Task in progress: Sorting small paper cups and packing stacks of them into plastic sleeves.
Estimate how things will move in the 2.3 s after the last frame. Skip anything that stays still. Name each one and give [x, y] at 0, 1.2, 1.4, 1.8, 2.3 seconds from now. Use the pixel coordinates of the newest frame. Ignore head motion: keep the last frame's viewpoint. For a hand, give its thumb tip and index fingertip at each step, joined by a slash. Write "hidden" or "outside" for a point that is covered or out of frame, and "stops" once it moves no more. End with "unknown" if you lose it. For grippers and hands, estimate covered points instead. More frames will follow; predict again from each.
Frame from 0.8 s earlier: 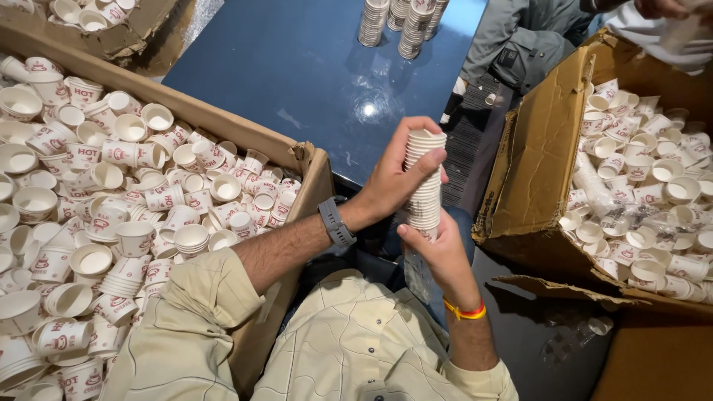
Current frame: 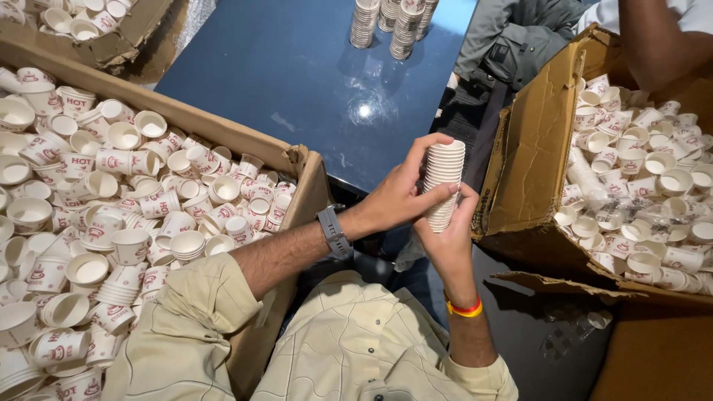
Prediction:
stack of white paper cups: [442, 184] [445, 182] [448, 180] [456, 186] [494, 181]
clear plastic sleeve with cups: [413, 247] [436, 234] [439, 232] [421, 231] [424, 230]
left hand: [452, 187]/[449, 137] [449, 209]/[452, 134] [449, 212]/[435, 110] [449, 216]/[442, 116] [441, 246]/[460, 177]
right hand: [416, 212]/[442, 184] [462, 199]/[467, 191] [465, 197]/[467, 193] [431, 222]/[497, 165] [464, 212]/[528, 167]

